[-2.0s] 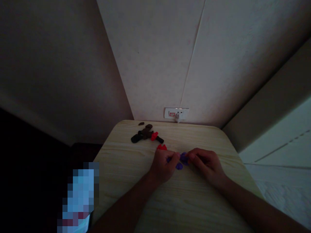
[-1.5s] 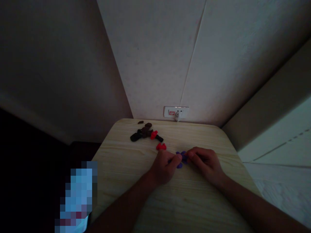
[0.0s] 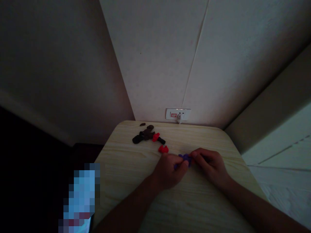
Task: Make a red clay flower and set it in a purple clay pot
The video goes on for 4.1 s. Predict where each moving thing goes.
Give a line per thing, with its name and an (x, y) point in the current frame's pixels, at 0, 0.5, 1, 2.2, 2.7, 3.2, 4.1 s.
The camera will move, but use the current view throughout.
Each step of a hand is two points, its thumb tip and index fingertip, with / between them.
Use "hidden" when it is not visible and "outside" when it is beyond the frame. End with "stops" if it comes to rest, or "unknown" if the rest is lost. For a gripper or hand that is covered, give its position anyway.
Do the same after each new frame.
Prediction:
left hand: (187, 163)/(177, 173) (187, 163)/(177, 173) (185, 159)/(173, 173) (194, 166)/(186, 155) (194, 167)/(186, 152) (190, 160)/(190, 159) (189, 160)/(189, 161)
right hand: (192, 153)/(191, 162) (192, 153)/(191, 162) (192, 152)/(191, 162) (193, 153)/(190, 156) (189, 159)/(189, 159) stops

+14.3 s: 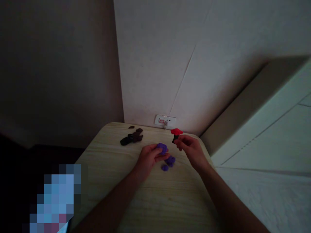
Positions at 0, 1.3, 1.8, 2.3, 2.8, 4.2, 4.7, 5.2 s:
red clay flower with dark stem: (176, 134) (172, 146) (173, 146) (172, 147) (171, 147) (171, 145) (170, 144) (172, 142)
flattened purple clay disc: (162, 148) (167, 151) (168, 151) (167, 152) (166, 152) (166, 152) (167, 151) (169, 150)
right hand: (174, 140)/(175, 143) (170, 152)/(171, 152) (169, 153)/(170, 152) (170, 153)/(170, 152) (169, 153)/(170, 152) (169, 153)/(171, 153) (165, 158)/(168, 149) (168, 155)/(170, 149)

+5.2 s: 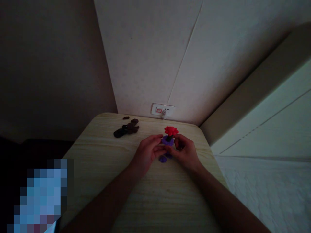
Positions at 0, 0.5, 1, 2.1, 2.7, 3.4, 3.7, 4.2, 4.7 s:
red clay flower with dark stem: (171, 133) (175, 130) (189, 119) (196, 123) (194, 123) (192, 124) (195, 126) stops
flattened purple clay disc: (167, 141) (172, 138) (185, 127) (193, 128) (192, 129) stops
right hand: (166, 147)/(169, 140) (169, 143)/(173, 137) (182, 130)/(185, 126) (191, 131)/(193, 126) (191, 131)/(192, 125) stops

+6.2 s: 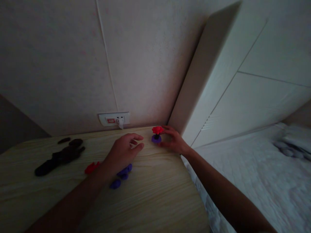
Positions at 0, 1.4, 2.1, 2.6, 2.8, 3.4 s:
red clay flower with dark stem: (157, 131) (103, 165) (102, 173) (100, 173) (105, 170) (103, 174)
flattened purple clay disc: (156, 139) (55, 212) (57, 216) (59, 214) stops
left hand: (144, 144)/(144, 141) (56, 210)/(60, 198) (57, 216)/(62, 205) (59, 212)/(63, 202) stops
right hand: (157, 145)/(156, 133) (107, 172)/(107, 171) (107, 181)/(108, 177) (106, 183)/(106, 179) (110, 180)/(110, 178) (107, 185)/(108, 182)

